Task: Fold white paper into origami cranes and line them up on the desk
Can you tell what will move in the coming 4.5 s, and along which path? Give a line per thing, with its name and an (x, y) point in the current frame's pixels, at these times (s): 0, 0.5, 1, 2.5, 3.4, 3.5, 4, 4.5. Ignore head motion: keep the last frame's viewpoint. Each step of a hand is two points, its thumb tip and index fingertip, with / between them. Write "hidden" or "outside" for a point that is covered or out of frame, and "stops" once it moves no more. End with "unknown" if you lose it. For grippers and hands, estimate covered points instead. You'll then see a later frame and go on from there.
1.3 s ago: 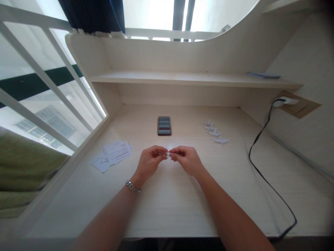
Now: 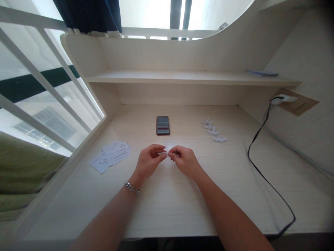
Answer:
small folded white origami paper: (166, 153) (166, 153) (166, 154) (167, 155) (168, 155) (167, 155) (170, 160) (169, 160)
left hand: (167, 156)/(165, 149) (167, 156)/(165, 150) (167, 156)/(165, 151) (167, 156)/(165, 153) (166, 155)/(163, 152) (166, 155)/(164, 151) (169, 162)/(171, 164) (167, 162)/(169, 165)
right hand: (170, 154)/(169, 156) (170, 155)/(169, 156) (169, 154)/(168, 156) (171, 155)/(169, 157) (173, 155)/(171, 156) (172, 155)/(170, 157) (173, 160)/(172, 163) (174, 160)/(173, 163)

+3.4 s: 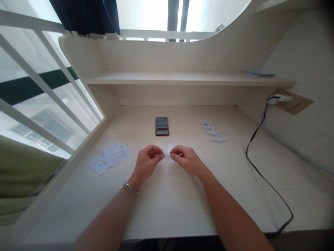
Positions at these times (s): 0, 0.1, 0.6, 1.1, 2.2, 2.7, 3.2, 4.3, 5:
left hand: (165, 155)/(162, 153) (165, 155)/(163, 152) (168, 162)/(170, 165) (166, 162)/(168, 165) (168, 159)/(168, 162) (167, 157)/(168, 158) (168, 157)/(166, 148) (165, 153)/(163, 149) (166, 153)/(165, 152)
right hand: (173, 156)/(170, 156) (171, 156)/(169, 157) (172, 161)/(171, 164) (173, 161)/(172, 163) (174, 160)/(171, 162) (171, 158)/(170, 161) (170, 155)/(169, 157) (169, 153)/(168, 153) (169, 154)/(168, 152)

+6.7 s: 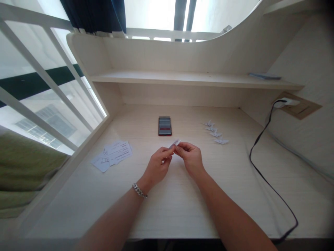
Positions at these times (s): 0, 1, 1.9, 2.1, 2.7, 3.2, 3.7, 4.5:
small folded white origami paper: (175, 145) (171, 148) (170, 149) (170, 150) (168, 150) (169, 152) stops
left hand: (172, 157)/(178, 148) (170, 153)/(172, 151) (169, 152)/(170, 152) (169, 152)/(170, 153) (168, 151)/(169, 154) (170, 153)/(171, 156) (172, 154)/(172, 157) (173, 155)/(173, 158)
right hand: (176, 148)/(176, 144) (173, 150)/(172, 148) (171, 152)/(170, 150) (171, 152)/(170, 151) (169, 152)/(170, 151) (171, 150)/(171, 151) (173, 148)/(173, 150) (172, 152)/(175, 148)

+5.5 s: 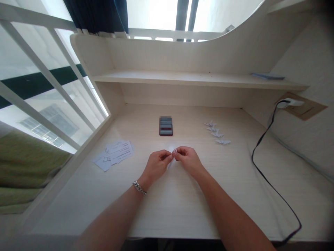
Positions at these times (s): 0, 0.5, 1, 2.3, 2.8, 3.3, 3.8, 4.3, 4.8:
small folded white origami paper: (173, 153) (174, 153) (174, 151) (171, 153) (171, 152) (172, 152) (172, 152) (171, 151) (164, 150)
left hand: (174, 156)/(175, 159) (173, 155)/(173, 160) (174, 156)/(174, 159) (172, 155)/(171, 159) (172, 154)/(171, 158) (173, 155)/(173, 157) (170, 153)/(170, 155) (170, 153)/(170, 156) (168, 151)/(166, 149)

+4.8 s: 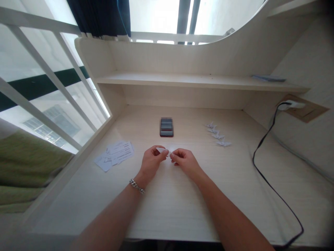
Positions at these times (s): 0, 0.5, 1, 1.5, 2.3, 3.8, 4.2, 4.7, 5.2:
small folded white origami paper: (164, 151) (168, 150) (171, 156) (171, 151) (170, 150) (171, 151) (171, 150) (170, 154) (171, 156)
left hand: (168, 152)/(166, 150) (171, 155)/(170, 151) (174, 160)/(170, 152) (172, 156)/(168, 153) (170, 156)/(167, 151) (171, 156)/(168, 152) (171, 156)/(168, 150) (171, 156)/(170, 154) (171, 158)/(171, 156)
right hand: (170, 155)/(170, 158) (171, 154)/(171, 155) (172, 154)/(172, 157) (174, 152)/(175, 151) (172, 155)/(173, 153) (171, 154)/(173, 152) (171, 155)/(172, 152) stops

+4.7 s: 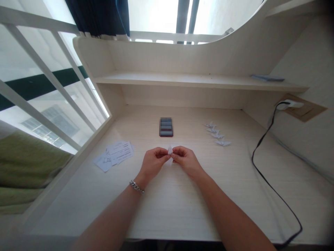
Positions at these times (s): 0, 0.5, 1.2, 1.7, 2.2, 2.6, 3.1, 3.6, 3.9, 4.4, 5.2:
left hand: (171, 156)/(170, 154) (171, 158)/(170, 156) (170, 157)/(170, 155) (170, 158)/(170, 155) (170, 158)/(169, 155) (170, 157)/(167, 154) (170, 156)/(164, 152) (170, 156)/(164, 152) (171, 157)/(164, 152) (170, 155)/(164, 150) (169, 153)/(161, 149)

